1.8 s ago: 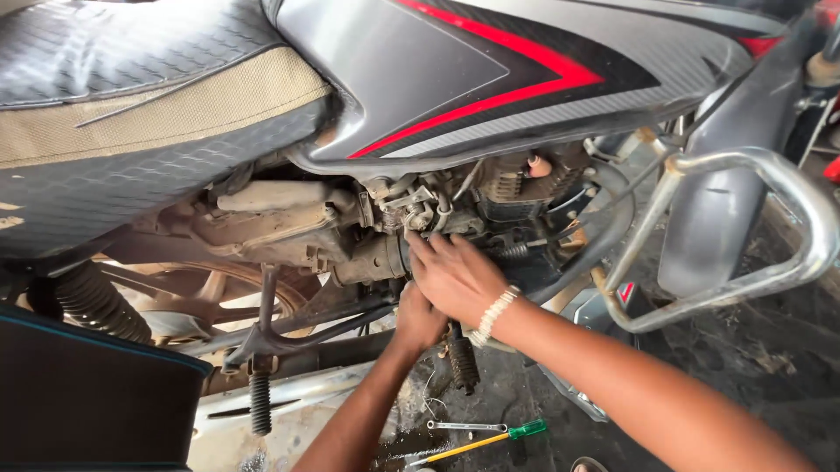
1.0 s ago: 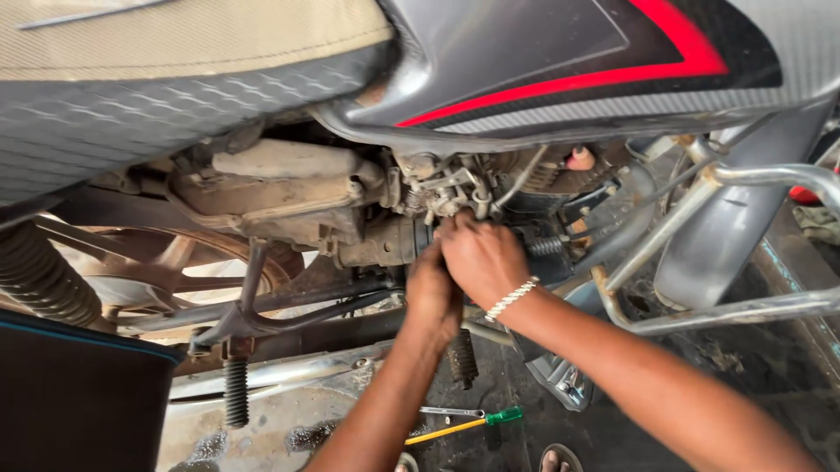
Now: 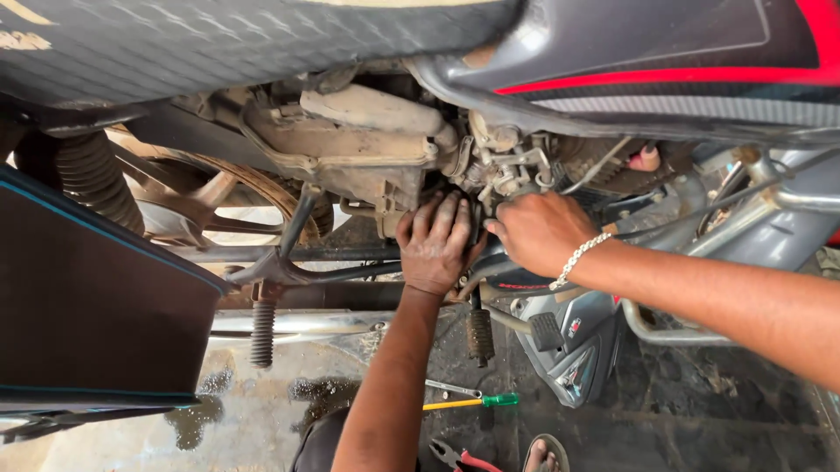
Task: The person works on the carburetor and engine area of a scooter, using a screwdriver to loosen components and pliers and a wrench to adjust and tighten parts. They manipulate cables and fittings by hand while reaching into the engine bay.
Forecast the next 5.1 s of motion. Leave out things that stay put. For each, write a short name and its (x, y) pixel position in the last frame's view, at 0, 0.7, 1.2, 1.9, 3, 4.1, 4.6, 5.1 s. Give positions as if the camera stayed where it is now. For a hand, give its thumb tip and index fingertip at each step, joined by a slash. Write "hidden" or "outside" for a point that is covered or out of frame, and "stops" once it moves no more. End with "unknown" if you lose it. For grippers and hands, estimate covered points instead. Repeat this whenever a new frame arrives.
kick-start lever: (475, 278) (475, 278) (475, 278) (475, 278) (475, 278) (407, 335) stops
left hand: (484, 229)/(465, 197) (473, 230)/(454, 191) (528, 238)/(518, 231) (556, 258)/(541, 258) (492, 209)/(467, 218) (435, 471)/(426, 453) (569, 407)/(555, 384) (538, 420)/(552, 409)
right hand: (488, 226)/(517, 231) (526, 257)/(516, 220) (554, 310)/(569, 259) (597, 361)/(604, 331) (568, 412)/(561, 384) (598, 409)/(608, 398) (462, 417)/(466, 414) (455, 386)/(461, 386)

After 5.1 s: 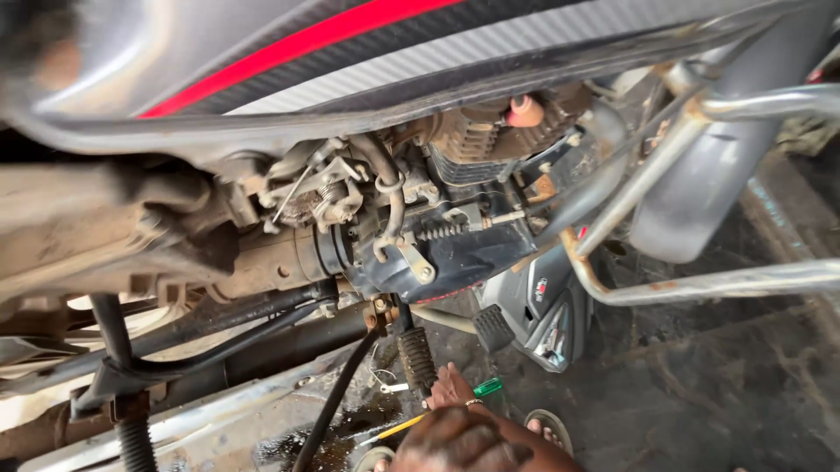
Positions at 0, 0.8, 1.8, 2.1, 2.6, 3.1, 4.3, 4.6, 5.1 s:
silver ring spanner: (400, 387) (489, 255) (460, 213) (539, 258) (585, 296) (598, 297) (604, 310) stops
left hand: (497, 469)/(512, 449) (455, 225)/(439, 210) (413, 188)/(399, 153) (429, 159)/(426, 151) (401, 148)/(398, 144) (401, 151)/(397, 145) (412, 156)/(399, 144) (411, 151)/(393, 155) (409, 154)/(401, 149)
right hand: (438, 393)/(445, 391) (495, 287)/(490, 273) (482, 232)/(481, 211) (581, 241)/(574, 230) (628, 283)/(611, 276) (637, 285)/(621, 275) (630, 293)/(618, 282) (629, 295)/(615, 282) (621, 300)/(607, 288)

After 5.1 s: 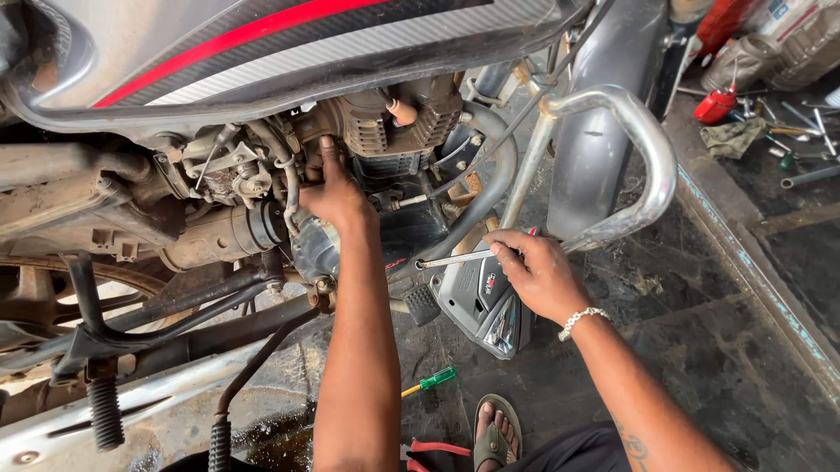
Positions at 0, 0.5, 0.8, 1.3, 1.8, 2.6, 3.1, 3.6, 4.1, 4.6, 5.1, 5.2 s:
silver ring spanner: (470, 256) (463, 274) (466, 277) (492, 291) (580, 231) outside (727, 323) (531, 411) (568, 370) (600, 369) (636, 369) (615, 354)
small open-ended spanner: hidden hidden hidden outside outside outside (767, 291) (525, 394) (487, 373) stops
left hand: (329, 144)/(325, 141) (332, 142)/(320, 143) (330, 140)/(328, 141) (322, 139)/(296, 138) (328, 137)/(293, 136) (302, 128)/(299, 131) (301, 129)/(304, 139) (307, 131)/(276, 139) (296, 127)/(268, 146) (316, 125)/(281, 128) (328, 127)/(295, 125) (331, 121)/(299, 129)
right hand: (495, 247)/(489, 241) (487, 262)/(483, 254) (484, 268)/(480, 260) (495, 278)/(499, 273) (569, 217)/(569, 183) outside (670, 320)/(677, 313) (515, 404)/(512, 393) (550, 372)/(550, 353) (582, 333)/(579, 317) (600, 327)/(589, 312) (587, 324)/(578, 315)

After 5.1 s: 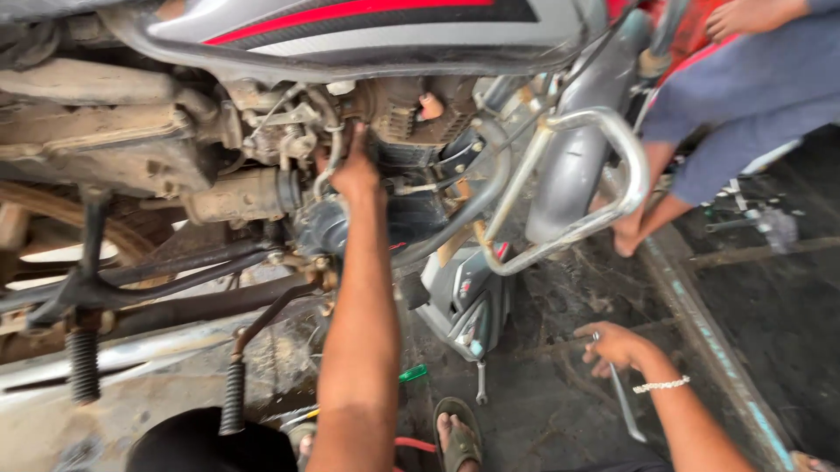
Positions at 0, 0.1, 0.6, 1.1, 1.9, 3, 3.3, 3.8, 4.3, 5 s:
silver ring spanner: (619, 391) (600, 376) (578, 330) (573, 350) (571, 347) stops
left hand: (365, 128)/(329, 122) (368, 123)/(332, 127) (385, 124)/(356, 131) (381, 126)/(347, 127) (363, 127)/(342, 137) (367, 127)/(348, 129) (364, 131)/(345, 136) (357, 123)/(343, 132) (354, 123)/(340, 127) (350, 122)/(335, 129)
right hand: (589, 349)/(578, 334) (576, 346)/(567, 337) (569, 334)/(559, 327) (568, 344)/(556, 335) (568, 343)/(555, 335) (566, 342)/(552, 335) (569, 341)/(553, 333) stops

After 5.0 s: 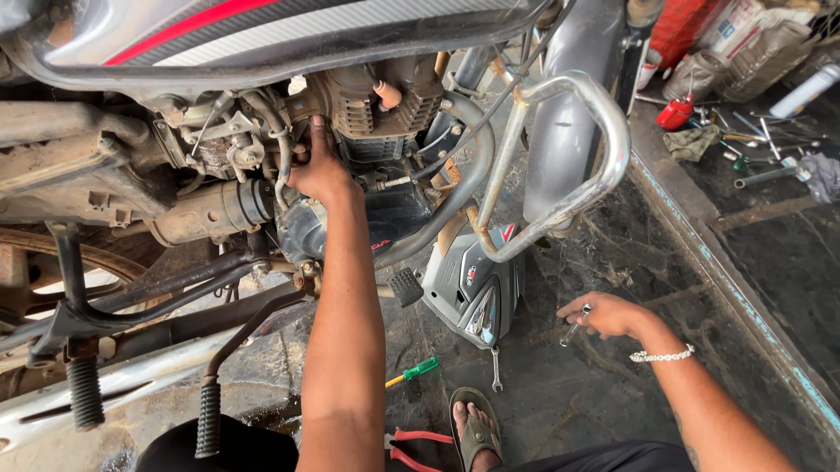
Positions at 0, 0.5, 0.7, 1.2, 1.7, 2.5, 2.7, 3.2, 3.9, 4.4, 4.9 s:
silver ring spanner: (575, 325) (573, 326) (576, 324) (551, 318) (552, 310) (546, 313) (526, 315) (351, 179) (344, 200) (333, 171) (329, 103)
left hand: (316, 121)/(301, 131) (320, 120)/(297, 121) (325, 122)/(303, 121) (327, 128)/(293, 135) (312, 150)/(300, 145) (444, 376)/(436, 357) (443, 268)/(436, 259) (336, 140)/(309, 126) (360, 142)/(288, 115) (340, 103)/(328, 103) (339, 134)/(331, 117)
right hand: (580, 319)/(560, 312) (576, 322)/(558, 314) (576, 321)/(556, 314) (556, 311)/(537, 308) (548, 307)/(533, 302) (537, 309)/(549, 315) (528, 308)/(533, 314) (362, 194)/(361, 169) (339, 203)/(340, 198) (329, 159)/(331, 140) (324, 123)/(336, 96)

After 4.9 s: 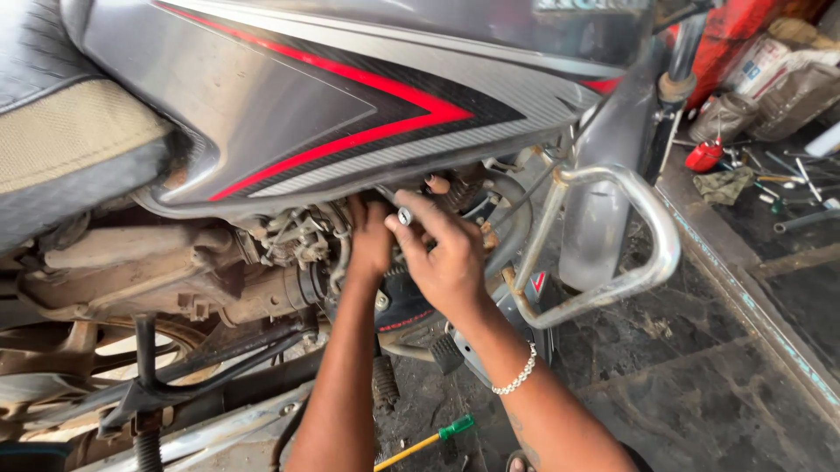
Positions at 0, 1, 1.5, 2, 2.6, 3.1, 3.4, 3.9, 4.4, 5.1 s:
silver ring spanner: (394, 203) (528, 329) (539, 344) (539, 347) (521, 372) (521, 370) (516, 392) (486, 455) hidden hidden
left hand: (385, 206)/(376, 188) (375, 190)/(368, 181) (378, 183)/(382, 174) (375, 183)/(378, 172) (376, 174)/(381, 169) (375, 174)/(379, 165) (374, 170)/(379, 162) (374, 174)/(382, 166) (384, 174)/(395, 166) (391, 184)/(403, 163)
right hand: (389, 221)/(400, 198) (556, 312)/(547, 308) (563, 329)/(553, 323) (556, 331)/(548, 328) (527, 349)/(523, 347) (528, 348)/(525, 346) (515, 371)/(515, 367) (490, 456)/(491, 449) (491, 464)/(493, 462) (422, 214)/(399, 181)

